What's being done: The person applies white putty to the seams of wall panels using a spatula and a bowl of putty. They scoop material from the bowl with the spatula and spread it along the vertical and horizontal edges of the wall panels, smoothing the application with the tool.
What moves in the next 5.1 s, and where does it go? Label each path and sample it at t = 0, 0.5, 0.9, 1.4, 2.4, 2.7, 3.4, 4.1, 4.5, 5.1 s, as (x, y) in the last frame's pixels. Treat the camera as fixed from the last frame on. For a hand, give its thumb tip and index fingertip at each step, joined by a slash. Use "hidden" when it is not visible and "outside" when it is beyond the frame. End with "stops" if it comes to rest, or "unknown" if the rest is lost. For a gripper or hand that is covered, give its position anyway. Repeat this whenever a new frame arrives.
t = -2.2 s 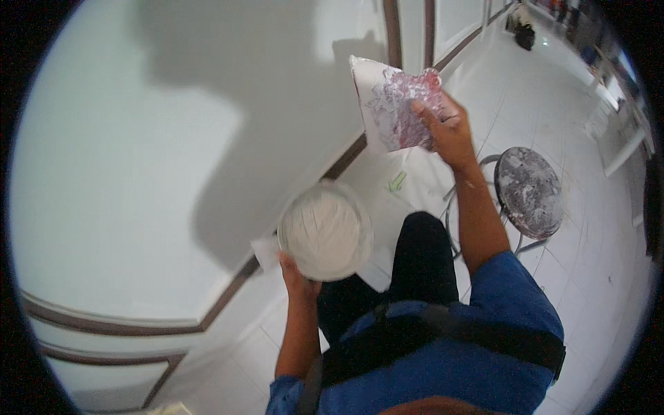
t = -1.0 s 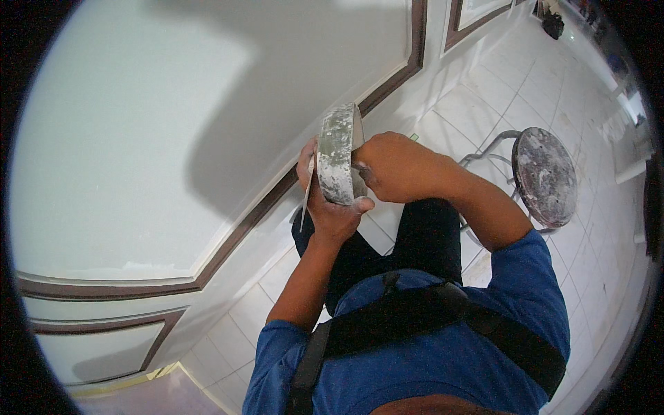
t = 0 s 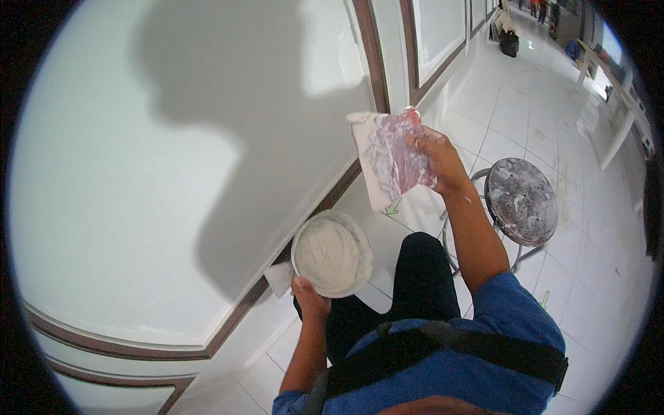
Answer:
round bowl of white putty: (332, 254) (336, 267) (339, 269) (341, 272) (342, 271) (338, 262) (334, 240) (328, 206) (317, 210) (334, 215)
wide red putty spatula: (390, 156) (381, 94) (370, 77) (366, 72) (286, 4) (354, 1) (394, 101) (401, 203) (430, 159) (363, 210)
small metal putty scraper: (278, 278) (283, 287) (286, 288) (291, 289) (288, 289) (281, 283) (274, 267) (273, 245) (260, 250) (281, 243)
left hand: (301, 278)/(309, 257) (298, 292)/(313, 265) (301, 294)/(317, 266) (307, 295)/(325, 268) (311, 296)/(321, 266) (298, 293)/(314, 258) (281, 266)/(308, 236) (277, 230)/(302, 196) (269, 233)/(291, 201) (328, 237)/(315, 216)
right hand: (406, 141)/(396, 132) (392, 78)/(384, 74) (381, 52)/(377, 59) (377, 44)/(378, 51) outside outside (416, 119)/(410, 103) (429, 226)/(408, 213) (452, 173)/(434, 160) (387, 216)/(377, 210)

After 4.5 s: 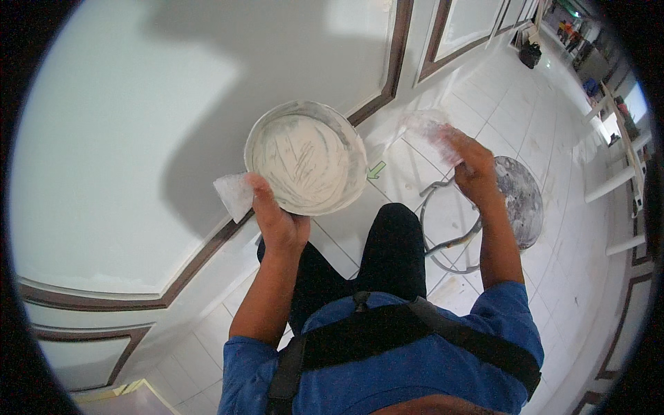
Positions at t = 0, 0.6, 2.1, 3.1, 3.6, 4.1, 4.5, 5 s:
round bowl of white putty: (306, 159) (323, 169) (291, 199) (281, 213) (288, 210) (287, 209) (285, 211) (283, 216)
wide red putty spatula: (434, 134) (356, 169) (422, 32) outside (364, 3) (402, 56) (382, 54) (386, 13)
small metal putty scraper: (234, 195) (259, 189) (236, 244) (230, 260) (232, 255) (231, 254) (230, 256) (231, 261)
left hand: (248, 177)/(277, 145) (314, 191)/(300, 166) (275, 252)/(257, 203) (268, 249)/(252, 218) (265, 261)/(257, 215) (268, 253)/(252, 219) (264, 262)/(252, 222) (264, 267)/(255, 220)
right hand: (452, 154)/(438, 135) (380, 180)/(371, 172) (446, 37)/(439, 20) outside (355, 32)/outside (417, 52)/(413, 44) (401, 48)/(394, 41) outside/(400, 0)

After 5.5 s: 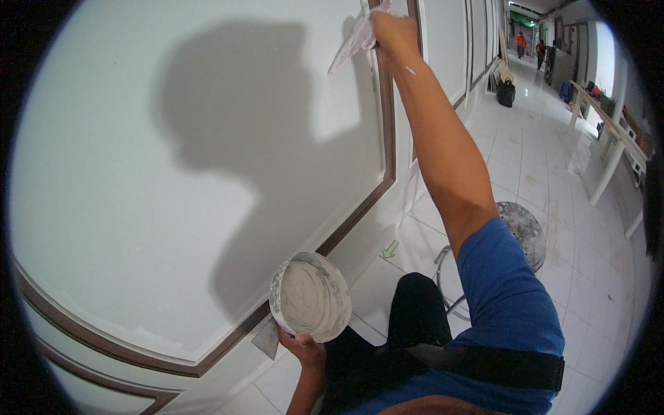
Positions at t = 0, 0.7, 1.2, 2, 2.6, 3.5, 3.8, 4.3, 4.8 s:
wide red putty spatula: (358, 37) (377, 42) (358, 29) (358, 92) (372, 149) (356, 35) (373, 12) (380, 102) (365, 88)
right hand: (373, 17)/(370, 20) (376, 56)/(380, 31) (352, 52)/(356, 28) (353, 118)/(356, 89) (382, 143)/(378, 134) (372, 11)/(369, 13) outside (377, 117)/(382, 91) (364, 113)/(368, 85)

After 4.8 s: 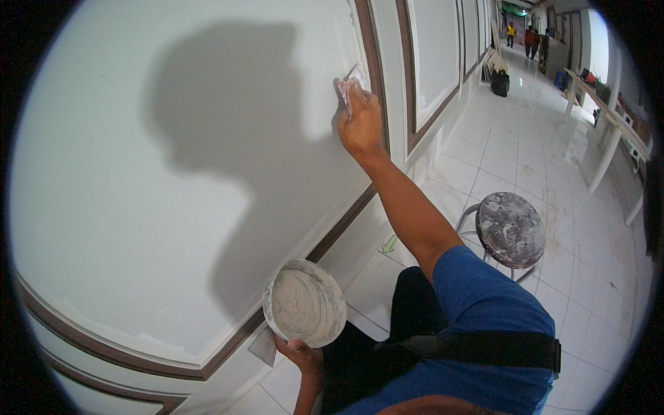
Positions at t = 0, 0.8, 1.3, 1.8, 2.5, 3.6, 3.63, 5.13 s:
wide red putty spatula: (351, 85) (344, 151) (362, 149) (354, 86) (358, 85) (342, 162) (347, 162) (332, 1)
left hand: (290, 344)/(279, 312) (290, 342)/(278, 313) (293, 342)/(281, 314) (293, 339)/(286, 325) (291, 341)/(282, 313) (292, 341)/(280, 317) (299, 337)/(280, 320) (293, 341)/(281, 311)
right hand: (350, 111)/(353, 82) (343, 164)/(345, 135) (371, 141)/(368, 131) (363, 63)/(362, 59) (357, 105)/(361, 74) (343, 177)/(346, 149) (348, 177)/(353, 150) outside

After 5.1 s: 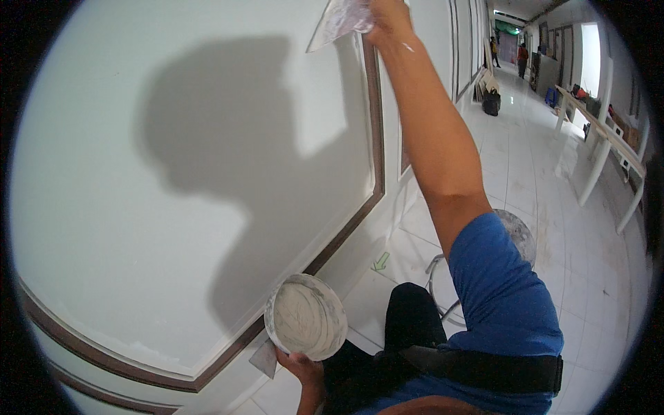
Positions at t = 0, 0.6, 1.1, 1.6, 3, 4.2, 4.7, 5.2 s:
round bowl of white putty: (306, 317) (303, 318) (303, 318) (302, 319) (333, 263) (220, 153) (208, 165) (204, 179)
wide red putty spatula: (340, 21) (369, 43) (349, 32) (348, 66) (411, 172) (370, 173) (361, 89) (388, 66)
small metal putty scraper: (265, 359) (265, 361) (265, 361) (263, 362) (262, 258) hidden hidden hidden
left hand: (293, 355)/(280, 326) (290, 356)/(282, 326) (286, 354)/(282, 331) (289, 357)/(279, 328) (267, 254)/(302, 252) (123, 96)/(181, 150) (105, 120)/(173, 155) (99, 140)/(172, 165)
right hand: outside (367, 58)/(369, 37) (345, 50)/(352, 27) (345, 87)/(348, 60) (422, 169)/(419, 169) (369, 160)/(368, 169) (368, 80)/(366, 87) (383, 69)/(387, 70)

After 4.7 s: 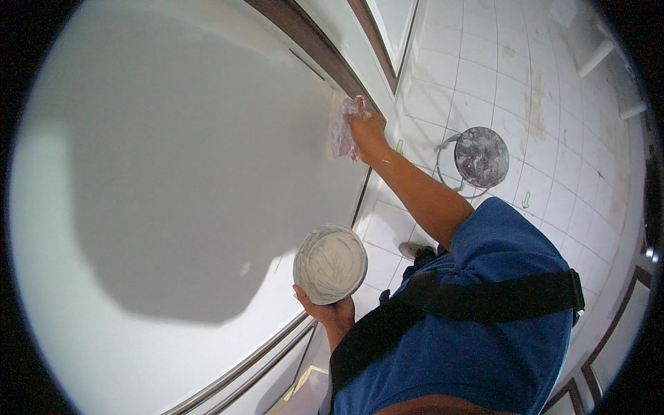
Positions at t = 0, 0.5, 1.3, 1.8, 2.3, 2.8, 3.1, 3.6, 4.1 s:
wide red putty spatula: (344, 127) (357, 103) (338, 104) (342, 119) (356, 146) (345, 126) (318, 108) (344, 111) (338, 105)
right hand: (346, 117)/(345, 115) (355, 117)/(357, 102) (335, 130)/(332, 105) (340, 137)/(339, 113) (355, 151)/(358, 139) (348, 115)/(350, 112) (327, 105)/(328, 97) (338, 133)/(339, 109) (333, 131)/(331, 106)

